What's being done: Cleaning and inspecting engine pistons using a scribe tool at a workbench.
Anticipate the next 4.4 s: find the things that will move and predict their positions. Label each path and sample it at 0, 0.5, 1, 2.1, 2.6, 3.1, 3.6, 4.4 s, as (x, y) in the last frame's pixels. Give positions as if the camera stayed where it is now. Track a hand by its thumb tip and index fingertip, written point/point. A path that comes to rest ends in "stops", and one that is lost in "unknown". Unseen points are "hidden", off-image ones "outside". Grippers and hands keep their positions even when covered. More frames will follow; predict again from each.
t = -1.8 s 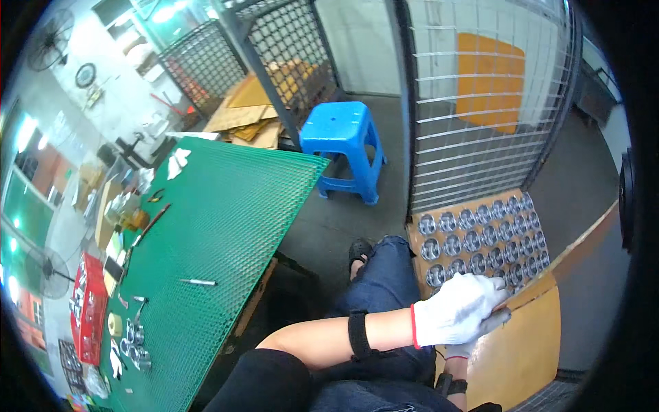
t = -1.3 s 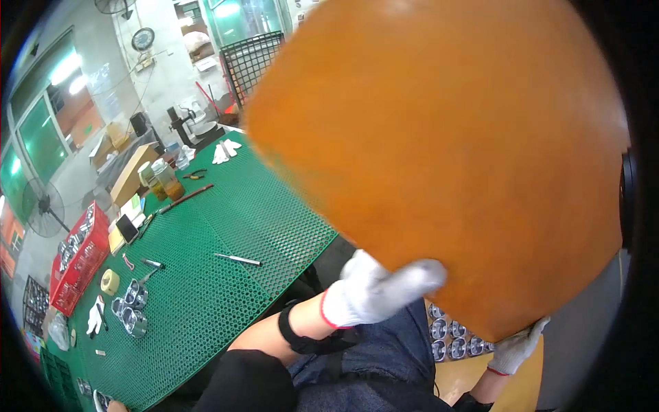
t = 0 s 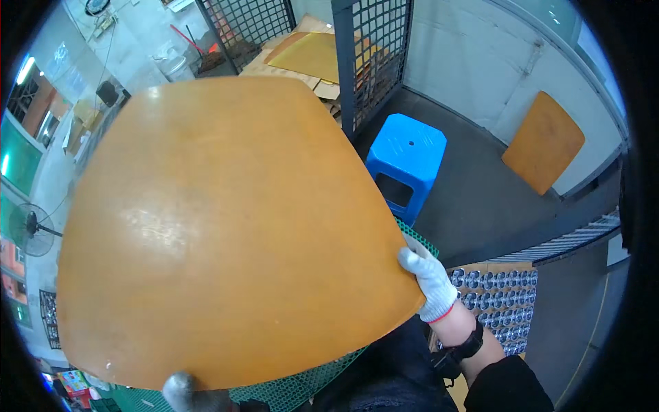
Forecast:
orange-brown divider board: (227, 232) (225, 250) (147, 160) (307, 67) stops
yellow divider board: (458, 391) (458, 391) (458, 391) (458, 391) (458, 391) (490, 399) (499, 403) (509, 410)
left hand: (199, 367)/(184, 368) (101, 334)/(124, 364) (21, 110)/(33, 83) (348, 344)/(352, 334) (379, 381)/(373, 347) (454, 376)/(449, 363) (448, 409)/(446, 395) (472, 402)/(471, 397)
right hand: (406, 250)/(383, 234) (432, 227)/(401, 225) (386, 73)/(346, 81) (454, 341)/(445, 338) (447, 380)/(447, 379) (427, 374)/(429, 366) (455, 400)/(457, 397) outside

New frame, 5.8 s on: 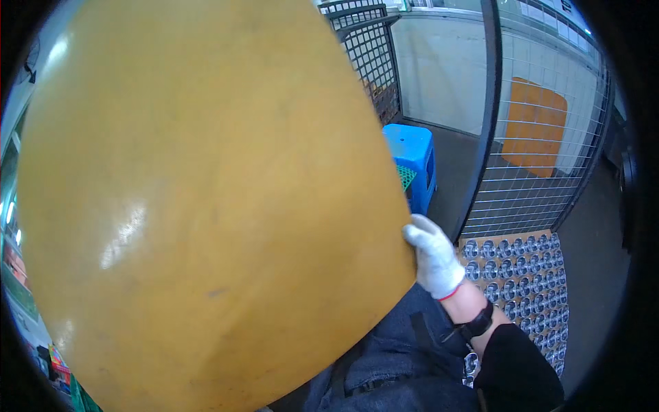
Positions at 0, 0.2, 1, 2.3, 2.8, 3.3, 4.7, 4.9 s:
yellow divider board: (211, 201) (237, 208) (207, 150) (315, 113) stops
bunch of four silver pistons: (484, 304) (484, 304) (484, 304) (484, 304) (484, 304) (476, 312) (307, 183) (302, 196)
left hand: outside (128, 383)/(119, 372) (91, 87)/(108, 89) (333, 311)/(323, 281) (340, 249)/(352, 217) (354, 253)/(354, 218) (354, 326)/(353, 292) (364, 303)/(365, 269)
right hand: (409, 228)/(396, 216) (377, 217)/(372, 214) (332, 123)/(321, 127) (508, 273)/(504, 270) (472, 325)/(474, 313) (469, 323)/(471, 314) (317, 186)/(311, 179) (321, 190)/(315, 178)

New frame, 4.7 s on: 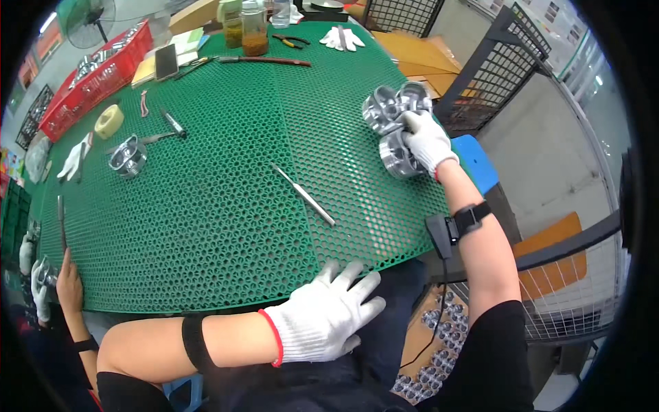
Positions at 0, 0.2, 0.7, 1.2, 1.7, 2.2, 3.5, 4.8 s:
bunch of four silver pistons: (398, 124) (389, 134) (404, 143) stops
bunch of four silver pistons: (443, 311) (443, 311) (443, 311) (435, 311) (427, 320) (454, 341) (231, 196) hidden
thin metal scribe tool: (306, 196) (306, 196) (306, 196) (306, 196) (306, 196) (306, 196) (308, 187) (314, 369)
silver engine piston: hidden hidden hidden hidden hidden hidden (253, 236) (308, 399)
left hand: (353, 338)/(379, 299) (384, 322)/(411, 283) (387, 239)/(437, 217) (399, 249)/(435, 216) (403, 251)/(436, 215) (460, 292)/(462, 262) (108, 311)/(100, 287) (277, 386)/(300, 364)
right hand: (404, 136)/(402, 123) (412, 146)/(412, 128) (449, 319)/(453, 312) (425, 314)/(430, 309) (426, 321)/(426, 316) (470, 336)/(454, 333) (311, 173)/(308, 154) (329, 365)/(322, 359)

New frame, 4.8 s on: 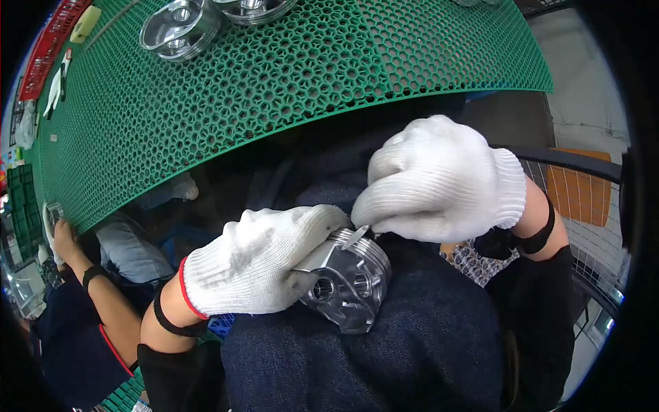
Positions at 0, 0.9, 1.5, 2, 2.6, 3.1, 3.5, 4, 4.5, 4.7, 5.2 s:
thin metal scribe tool: (359, 234) (396, 206) (366, 233) (389, 277) (385, 204) (380, 188) (388, 171) (368, 227) (366, 285) (356, 256) (374, 230)
silver engine piston: (347, 280) (309, 244) (341, 283) (336, 286) (209, 163) (65, 119) (89, 105) stops
silver engine piston: (181, 28) (181, 28) (181, 28) (181, 28) (181, 28) (181, 28) (182, 40) (338, 288) (315, 284) (303, 272) (328, 285)
left hand: (307, 263)/(339, 225) (282, 263)/(276, 175) (291, 280)/(318, 228) (290, 291)/(308, 238) (186, 173)/(180, 134) (123, 53)/(112, 57) (160, 54)/(142, 30) (297, 261)/(327, 230) (268, 279)/(294, 236) (267, 275)/(283, 209) (278, 280)/(305, 230)
right hand: (382, 225)/(373, 214) (380, 268)/(345, 182) (383, 228)/(401, 207) (400, 277)/(425, 251) (396, 209)/(391, 205) (394, 197)/(375, 190) (402, 177)/(382, 183) (388, 225)/(402, 204) (385, 283)/(404, 263) (379, 280)/(363, 250) (400, 222)/(410, 201)

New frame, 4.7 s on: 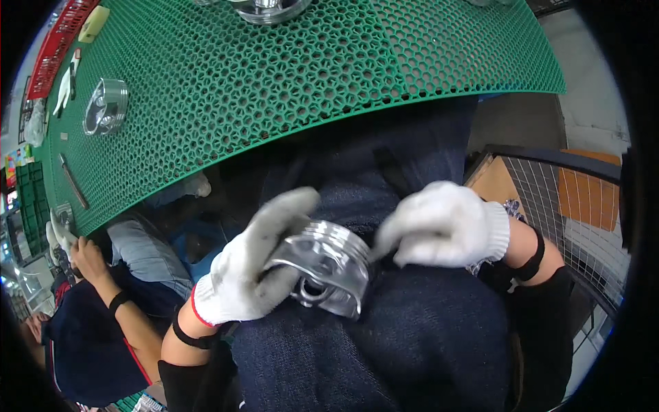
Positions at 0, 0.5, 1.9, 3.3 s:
thin metal scribe tool: (377, 253) (394, 228) hidden hidden
silver engine piston: (324, 268) (348, 281) (147, 129) (126, 70)
silver engine piston: (272, 9) (272, 9) (272, 9) (297, 64)
left hand: (289, 271)/(306, 208) (300, 276)/(326, 227) (159, 146)/(125, 108) (267, 70)/(277, 35)
right hand: (397, 276)/(382, 247) (418, 221)/(428, 201) (410, 119)/(370, 78) (468, 113)/(444, 53)

